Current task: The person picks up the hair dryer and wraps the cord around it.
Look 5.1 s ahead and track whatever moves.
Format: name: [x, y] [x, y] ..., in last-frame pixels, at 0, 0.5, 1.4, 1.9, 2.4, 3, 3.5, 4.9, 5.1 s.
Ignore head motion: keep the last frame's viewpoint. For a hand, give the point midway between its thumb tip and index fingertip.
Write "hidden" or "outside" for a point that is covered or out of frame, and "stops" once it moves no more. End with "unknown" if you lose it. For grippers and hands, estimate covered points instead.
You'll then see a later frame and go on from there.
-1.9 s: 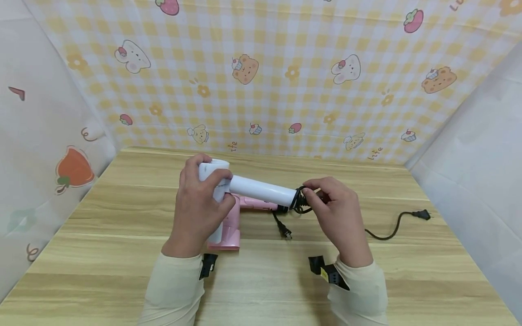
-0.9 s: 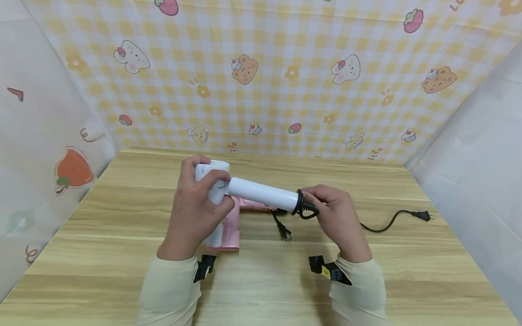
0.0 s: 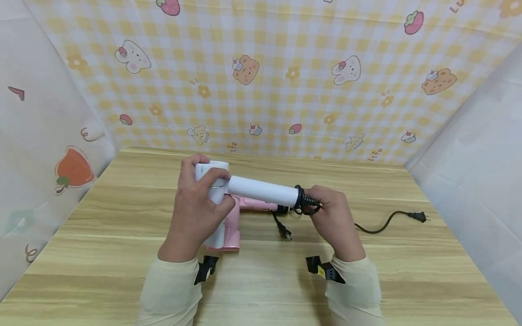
white hair dryer with black cord: [237, 186] [235, 183] [226, 174] [227, 176] [231, 178] [232, 180] [236, 182] [241, 184] [242, 185]
left hand: [224, 190] [223, 188] [213, 179] [214, 179] [218, 181] [220, 182] [222, 184] [229, 187] [229, 188]
right hand: [295, 201] [295, 206] [283, 211] [287, 206] [291, 202] [297, 197] [303, 192] [308, 185] [307, 188]

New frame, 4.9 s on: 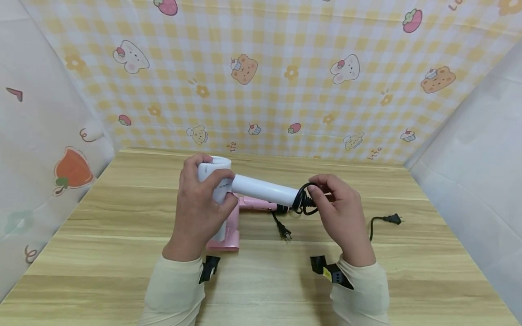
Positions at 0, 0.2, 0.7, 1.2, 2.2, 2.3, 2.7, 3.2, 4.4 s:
right hand: [307, 185] [306, 187] [302, 191] [293, 201] [287, 212] [285, 213] [283, 214] [288, 213] [303, 193]

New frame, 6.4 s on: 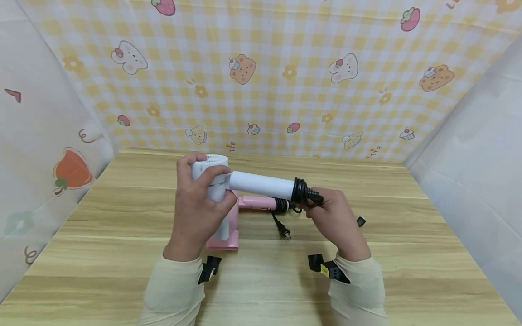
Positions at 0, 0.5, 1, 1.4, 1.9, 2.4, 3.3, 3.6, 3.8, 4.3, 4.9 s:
left hand: [225, 184] [224, 183] [223, 182] [222, 183] [222, 183] [226, 184] [227, 187] [229, 188] stops
right hand: [299, 206] [289, 204] [284, 208] [286, 214] [290, 213] [293, 199] [305, 189] [310, 186] [311, 185] [310, 187] [302, 191]

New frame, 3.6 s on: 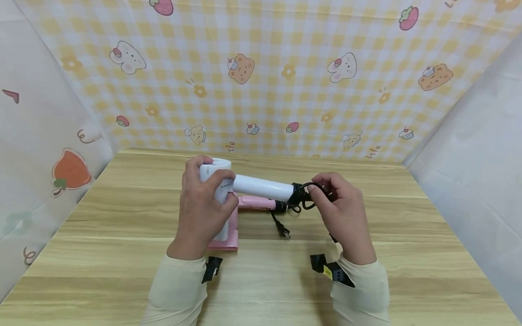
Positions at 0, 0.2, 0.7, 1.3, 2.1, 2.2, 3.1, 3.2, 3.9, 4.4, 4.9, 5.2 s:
white hair dryer with black cord: [241, 184] [242, 184] [242, 188] [241, 184] [234, 177] [233, 176] [228, 174] [227, 174] [231, 178] [236, 181] [241, 184] [243, 185]
left hand: [227, 188] [228, 189] [229, 194] [227, 191] [222, 184] [221, 183] [215, 181] [213, 181] [217, 183] [222, 186] [228, 188] [229, 190]
right hand: [309, 186] [309, 184] [309, 187] [301, 190] [292, 201] [289, 202] [281, 214] [281, 212] [291, 200] [295, 194] [296, 192] [301, 189]

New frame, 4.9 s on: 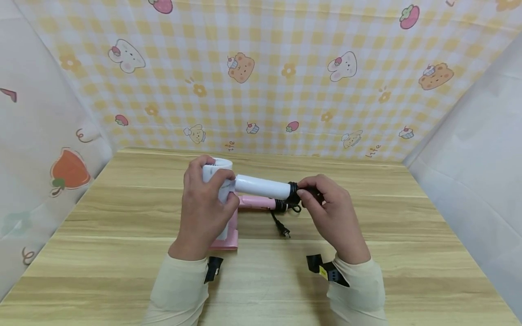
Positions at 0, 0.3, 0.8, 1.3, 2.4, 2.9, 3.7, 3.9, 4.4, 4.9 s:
white hair dryer with black cord: [241, 184] [243, 185] [246, 189] [246, 191] [243, 179] [244, 178] [268, 202] [268, 211] [268, 217] [264, 214]
pink hair dryer with black cord: [241, 202] [241, 202] [241, 202] [241, 202] [241, 202] [241, 202] [241, 202] [241, 202] [241, 202] [222, 199]
left hand: [228, 188] [229, 190] [233, 194] [229, 196] [229, 187] [231, 184] [262, 203] [265, 211] [266, 219] [259, 215]
right hand: [296, 192] [301, 189] [309, 186] [308, 190] [294, 200] [287, 201] [309, 223] [310, 232] [305, 239] [302, 234]

